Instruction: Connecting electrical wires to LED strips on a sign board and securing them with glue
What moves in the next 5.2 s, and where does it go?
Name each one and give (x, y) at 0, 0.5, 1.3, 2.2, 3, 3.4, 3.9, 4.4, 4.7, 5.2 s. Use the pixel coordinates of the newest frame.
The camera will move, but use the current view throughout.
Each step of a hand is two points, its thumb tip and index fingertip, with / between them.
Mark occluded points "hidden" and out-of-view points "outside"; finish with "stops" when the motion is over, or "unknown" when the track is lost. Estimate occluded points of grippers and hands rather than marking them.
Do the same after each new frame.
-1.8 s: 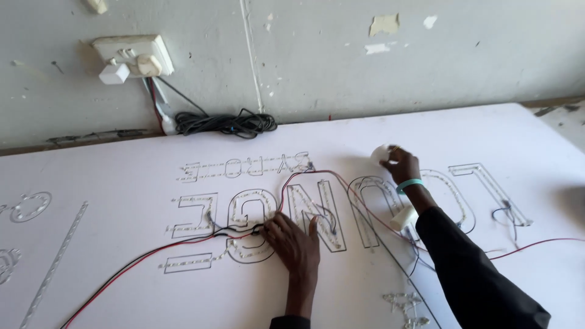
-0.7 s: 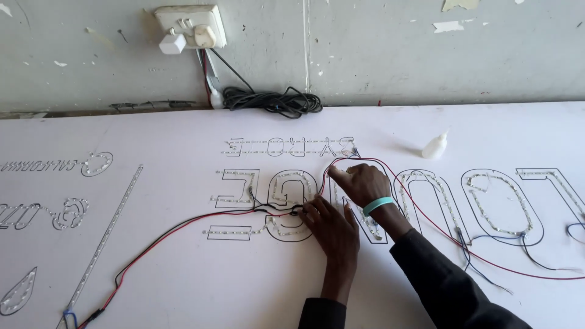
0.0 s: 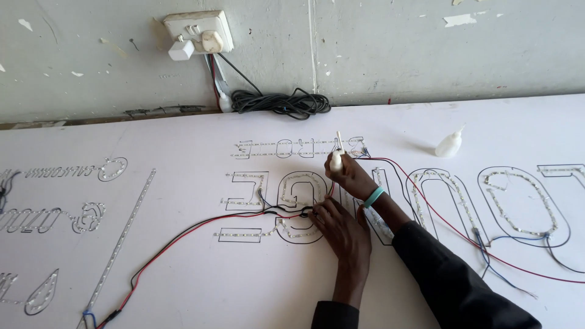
squat white glue bottle: (449, 144) (449, 144) (449, 144) (449, 144) (449, 144) (449, 144) (449, 144) (449, 144) (449, 144) (372, 171)
white spray bottle with long thin nozzle: (336, 162) (334, 167) (336, 162) (339, 166) (341, 169) (342, 169) (385, 139) (501, 150) (505, 144) (505, 144)
right hand: (322, 170)/(325, 167) (320, 179)/(321, 173) (322, 174)/(323, 168) (322, 176)/(329, 178) (324, 183)/(326, 176) (323, 177)/(327, 173) (365, 145)/(371, 137) (477, 155)/(500, 153) (473, 156)/(503, 154) (362, 180)/(377, 176)

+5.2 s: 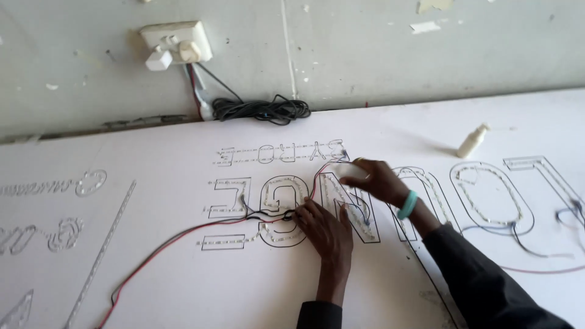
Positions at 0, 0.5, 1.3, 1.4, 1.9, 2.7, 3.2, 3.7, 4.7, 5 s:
squat white glue bottle: (350, 172) (341, 187) (360, 153) (378, 137) (391, 140) stops
white spray bottle with long thin nozzle: (472, 142) (472, 142) (472, 142) (472, 142) (472, 142) (332, 191) (335, 163) (323, 164) (324, 169) (322, 171)
right hand: (341, 182)/(355, 177) (330, 192)/(350, 192) (351, 157)/(357, 154) (371, 142)/(381, 137) (442, 141)/(468, 148) (319, 186)/(339, 201) (317, 170)/(328, 176) (308, 176)/(307, 170) (312, 182)/(311, 176) (314, 181)/(310, 179)

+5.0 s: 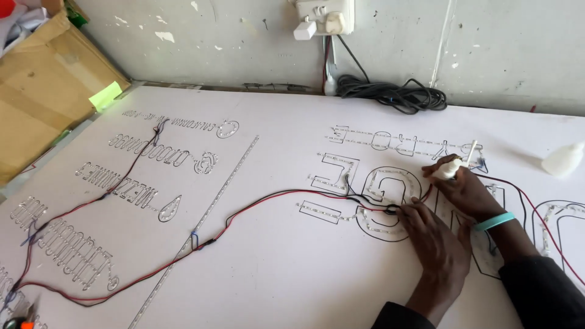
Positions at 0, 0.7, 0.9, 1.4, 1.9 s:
white spray bottle with long thin nozzle: (447, 170) (453, 167) (453, 167) (507, 145) outside
left hand: (465, 223)/(415, 200) outside/(555, 294) (584, 273)/(550, 290) (583, 264)/(539, 284) (435, 195)/(434, 206)
right hand: (430, 178)/(426, 175) (435, 174)/(434, 168) (434, 175)/(435, 170) (471, 159)/(480, 147) outside

